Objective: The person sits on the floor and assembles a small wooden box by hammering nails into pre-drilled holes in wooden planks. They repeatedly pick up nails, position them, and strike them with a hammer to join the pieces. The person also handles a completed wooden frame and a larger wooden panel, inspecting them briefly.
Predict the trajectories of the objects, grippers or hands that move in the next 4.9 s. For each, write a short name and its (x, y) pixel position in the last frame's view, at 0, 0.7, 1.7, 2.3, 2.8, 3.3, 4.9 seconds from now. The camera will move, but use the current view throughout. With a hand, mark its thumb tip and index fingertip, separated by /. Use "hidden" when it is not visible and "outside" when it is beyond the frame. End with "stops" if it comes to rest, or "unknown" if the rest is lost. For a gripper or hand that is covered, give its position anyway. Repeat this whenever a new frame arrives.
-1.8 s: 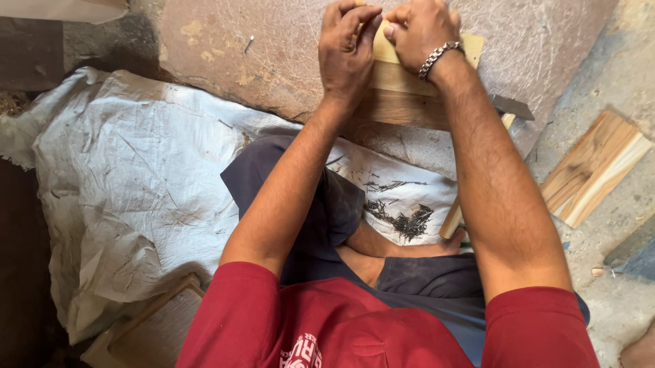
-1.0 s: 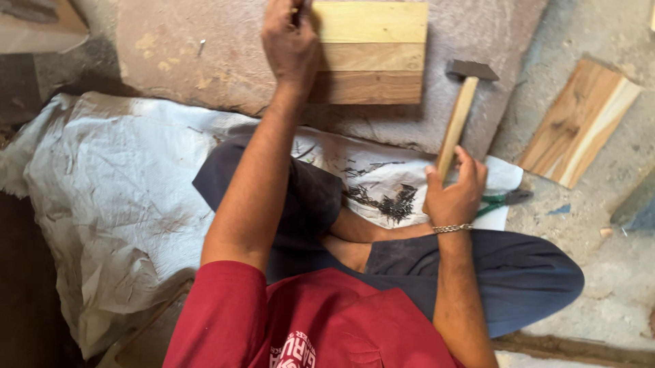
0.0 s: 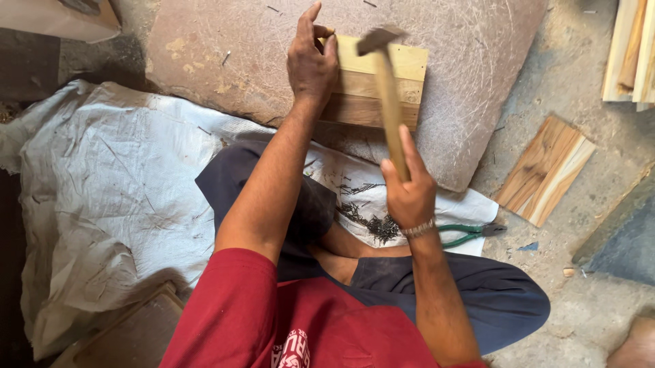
hammer with wooden handle: (389, 97) (381, 54) (441, 81) (370, 57) (466, 167) (446, 147) (464, 118)
wooden box with yellow and brown striped panel: (368, 84) (367, 80) (370, 75) (363, 72) (376, 85) (405, 61) hidden
left hand: (331, 36)/(318, 5) (331, 34)/outside (309, 40)/(296, 10) (312, 37)/(299, 11) (312, 31)/(291, 9) (359, 43)/(350, 31) outside
right hand: (386, 161)/(406, 127) (376, 126)/(393, 93) (387, 126)/(394, 111) (366, 127)/(382, 91) (428, 208)/(465, 189) (418, 190)/(447, 166) (453, 169)/(464, 142)

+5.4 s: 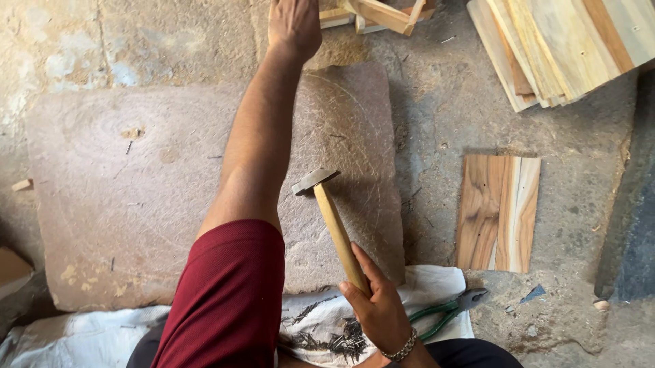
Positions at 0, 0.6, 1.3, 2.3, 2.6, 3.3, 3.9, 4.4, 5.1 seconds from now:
hammer with wooden handle: (336, 227) (340, 231) (344, 356) outside outside stops
open rectangular wooden frame: (304, 13) (308, 9) outside (191, 335) (186, 331) (164, 328) (118, 362) outside outside
wooden panel with dark orange grain: (498, 213) (498, 213) (498, 213) (498, 213) (482, 207) (484, 198) (371, 338) (329, 364) (249, 353)
right hand: (343, 285)/(352, 245) (345, 284)/(353, 244) (362, 308)/(375, 265) (364, 318)/(378, 274) (440, 263)/(474, 224) (453, 268)/(462, 227) outside outside outside

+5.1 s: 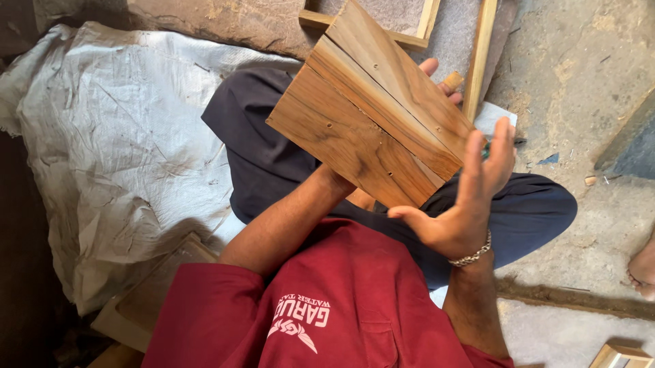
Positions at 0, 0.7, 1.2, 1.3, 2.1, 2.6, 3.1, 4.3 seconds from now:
wooden panel with dark orange grain: (370, 112) (377, 121) (382, 140) (419, 151) (438, 141) (434, 139) (430, 141) (426, 142)
left hand: (378, 92)/(428, 68) (370, 87)/(434, 74) (369, 115)/(423, 100) (367, 116)/(404, 114) (365, 110)/(383, 111) (360, 110)/(374, 111) (359, 110)/(370, 114) (350, 115)/(365, 117)
right hand: (386, 214)/(481, 132) (401, 235)/(486, 162) (445, 188)/(448, 173) (470, 192)/(468, 167) (522, 164)/(496, 148) (528, 163)/(499, 140) (523, 161)/(494, 140) (494, 165)/(481, 152)

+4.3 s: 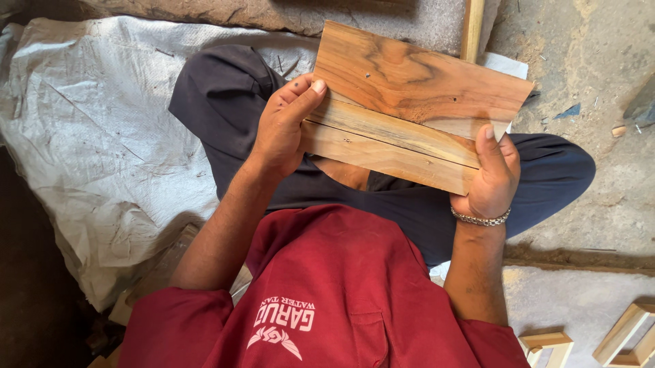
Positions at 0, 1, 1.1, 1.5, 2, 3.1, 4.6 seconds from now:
wooden panel with dark orange grain: (411, 107) (360, 74) (359, 74) (367, 78) (362, 77) outside outside
left hand: (317, 83)/(337, 83) (272, 61)/(330, 46) (271, 59)/(328, 43) (274, 63)/(342, 47) (272, 67)/(339, 46) outside outside
right hand: (491, 130)/(476, 114) (369, 195)/(423, 156) (384, 195)/(444, 144) (395, 180)/(403, 139) (379, 176)/(380, 147) outside (362, 20)/outside

